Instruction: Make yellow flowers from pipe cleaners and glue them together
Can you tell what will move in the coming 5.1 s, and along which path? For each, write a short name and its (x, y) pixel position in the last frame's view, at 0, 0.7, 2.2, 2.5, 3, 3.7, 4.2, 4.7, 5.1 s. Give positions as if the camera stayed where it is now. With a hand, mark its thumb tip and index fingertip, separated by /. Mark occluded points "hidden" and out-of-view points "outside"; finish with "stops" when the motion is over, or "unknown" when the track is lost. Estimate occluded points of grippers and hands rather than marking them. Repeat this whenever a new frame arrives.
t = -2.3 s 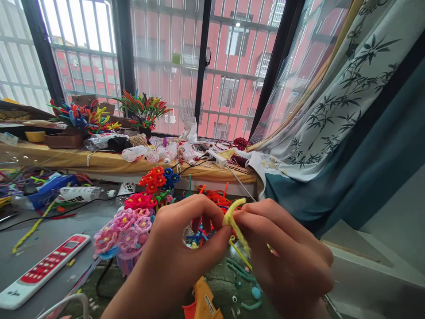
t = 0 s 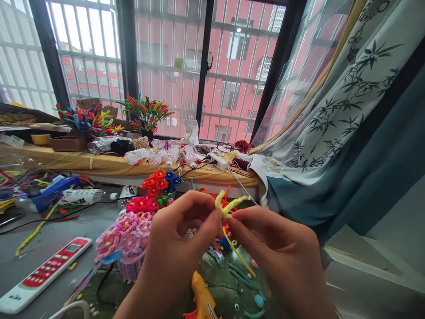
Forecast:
yellow pipe cleaner: (223, 209) (233, 213) (240, 213) (231, 211) (222, 209) (216, 199) (225, 203) (225, 218) (225, 222)
yellow pipe cleaner: (230, 207) (237, 210) (238, 197) (235, 201) (224, 203) (221, 196) (227, 199) (228, 218) (230, 220)
left hand: (222, 213)/(222, 217) (235, 207)/(232, 224) (224, 234)/(234, 213) (223, 227)/(236, 225) (217, 213)/(218, 221) (212, 204)/(211, 206) (228, 205)/(221, 233) (213, 218)/(227, 219) (215, 220)/(228, 220)
right hand: (226, 223)/(227, 228) (241, 214)/(240, 223) (238, 212)/(239, 219) (235, 210)/(235, 219) (230, 211)/(226, 218) (221, 206)/(219, 211) (230, 206)/(227, 212) (235, 216)/(224, 223) (222, 214)/(215, 240)

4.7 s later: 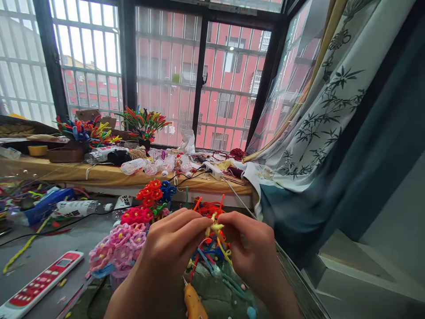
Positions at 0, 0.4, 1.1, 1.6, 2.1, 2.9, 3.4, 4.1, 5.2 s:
yellow pipe cleaner: (214, 227) (213, 230) (216, 221) (228, 219) (228, 219) (226, 231) (230, 228) (228, 225) (227, 223)
yellow pipe cleaner: (217, 227) (218, 228) (218, 221) (232, 216) (232, 217) (230, 230) (234, 230) (234, 231) (233, 224)
left hand: (203, 227)/(216, 227) (204, 229)/(215, 229) (210, 223)/(212, 231) (222, 223)/(221, 226) (218, 229)/(226, 229) (212, 229)/(226, 232) (216, 230)/(226, 234) (219, 226)/(226, 243) (216, 223)/(221, 231)
right hand: (224, 225)/(214, 232) (210, 223)/(205, 248) (226, 229)/(215, 240) (230, 222)/(230, 238) (229, 222)/(235, 250) (226, 220)/(227, 234) (231, 212)/(231, 232) (233, 220)/(232, 232) (231, 225)/(235, 233)

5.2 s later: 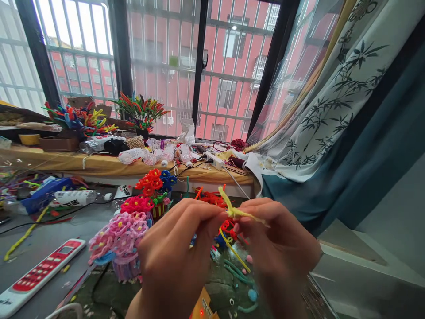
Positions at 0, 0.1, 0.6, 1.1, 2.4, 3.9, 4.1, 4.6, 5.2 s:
yellow pipe cleaner: (232, 212) (232, 214) (235, 215) (235, 226) (239, 213) (229, 206) (233, 204) (236, 205) (213, 199)
yellow pipe cleaner: (239, 214) (239, 216) (241, 210) (235, 217) (245, 211) (232, 203) (235, 199) (239, 204) (223, 204)
left hand: (219, 212)/(225, 221) (219, 211)/(222, 225) (217, 210)/(211, 228) (223, 220)/(225, 232) (232, 231)/(248, 244) (217, 212)/(226, 219) (221, 213)/(230, 220) (224, 212)/(235, 217) (211, 209)/(215, 217)
right hand: (236, 214)/(241, 222) (237, 215)/(243, 223) (242, 205)/(239, 215) (233, 205)/(234, 238) (245, 199)/(253, 230) (227, 213)/(238, 203) (238, 209)/(235, 211) (250, 199)/(249, 201) (219, 212)/(221, 216)

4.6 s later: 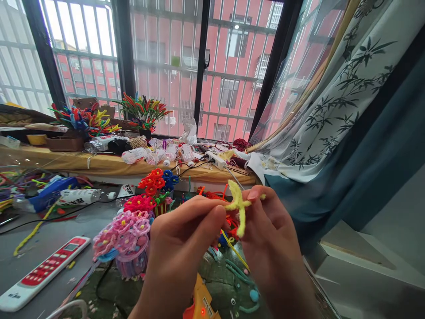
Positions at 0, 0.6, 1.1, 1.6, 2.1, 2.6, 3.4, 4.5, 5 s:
yellow pipe cleaner: (238, 204) (215, 198) (215, 198) (235, 217) (232, 220) (222, 211) (224, 222) (238, 217) (236, 217)
yellow pipe cleaner: (240, 203) (225, 203) (230, 200) (242, 206) (235, 210) (226, 208) (231, 220) (241, 214) (242, 216)
left hand: (226, 211)/(236, 216) (213, 208)/(217, 217) (220, 205)/(230, 219) (228, 223)/(239, 233) (231, 226)/(222, 231) (231, 219)/(227, 232) (237, 245)/(228, 252) (228, 233)/(235, 222) (237, 219)/(236, 224)
right hand: (252, 198)/(251, 200) (221, 211)/(223, 215) (218, 211)/(214, 221) (237, 210)/(240, 231) (228, 221)/(235, 236) (216, 221)/(221, 217) (217, 248)/(228, 233) (240, 216)/(241, 240) (237, 224)/(239, 234)

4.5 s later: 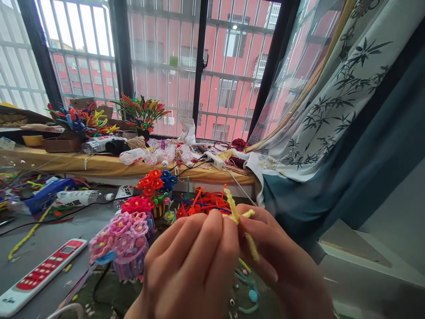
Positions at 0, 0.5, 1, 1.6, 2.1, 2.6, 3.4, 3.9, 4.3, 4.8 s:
yellow pipe cleaner: (236, 219) (234, 218) (226, 217) (231, 215) (227, 216) (226, 221) (218, 212) (231, 223) (229, 220) (224, 224)
yellow pipe cleaner: (238, 215) (239, 217) (232, 217) (233, 207) (230, 210) (228, 214) (223, 209) (230, 215) (234, 218) (233, 223)
left hand: (226, 235)/(233, 223) (234, 221)/(233, 226) (232, 217)/(228, 224) (228, 214)/(232, 224) (234, 222)/(226, 217) (236, 228)/(228, 236) (226, 218)/(217, 223) (220, 234)/(228, 254) (226, 225)/(224, 224) (224, 215)/(216, 230)
right hand: (237, 218)/(238, 241) (235, 225)/(236, 236) (224, 229)/(230, 233) (231, 205)/(231, 223) (230, 210)/(231, 227) (224, 219)/(229, 234) (215, 220)/(221, 219) (226, 222)/(225, 237) (223, 229)/(226, 234) (228, 232)/(225, 241)

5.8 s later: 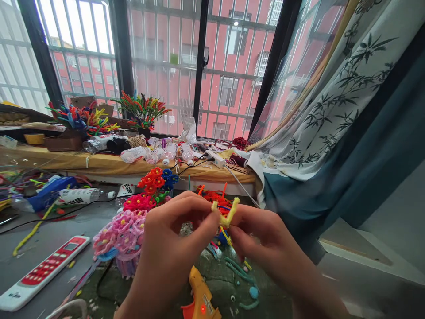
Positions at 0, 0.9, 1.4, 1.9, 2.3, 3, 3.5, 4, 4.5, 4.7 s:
yellow pipe cleaner: (219, 216) (207, 208) (193, 207) (177, 196) (192, 201) (182, 196) (205, 215) (222, 226) (190, 197) (169, 205)
yellow pipe cleaner: (230, 216) (229, 200) (222, 203) (213, 211) (221, 206) (220, 213) (224, 210) (233, 214) (273, 228) (269, 203)
left hand: (218, 212)/(218, 226) (212, 202)/(207, 208) (213, 202)/(206, 199) (191, 190)/(190, 214) (205, 197)/(207, 212) (196, 191)/(198, 220) (216, 213)/(215, 236) (211, 218)/(222, 234) (184, 208)/(194, 215) (173, 199)/(179, 209)
right hand: (227, 233)/(235, 247) (225, 209)/(227, 223) (221, 211)/(223, 232) (225, 222)/(232, 244) (218, 215)/(221, 226) (223, 219)/(223, 240) (228, 216)/(216, 215) (230, 219)/(238, 249) (256, 225)/(282, 264) (262, 204)/(268, 236)

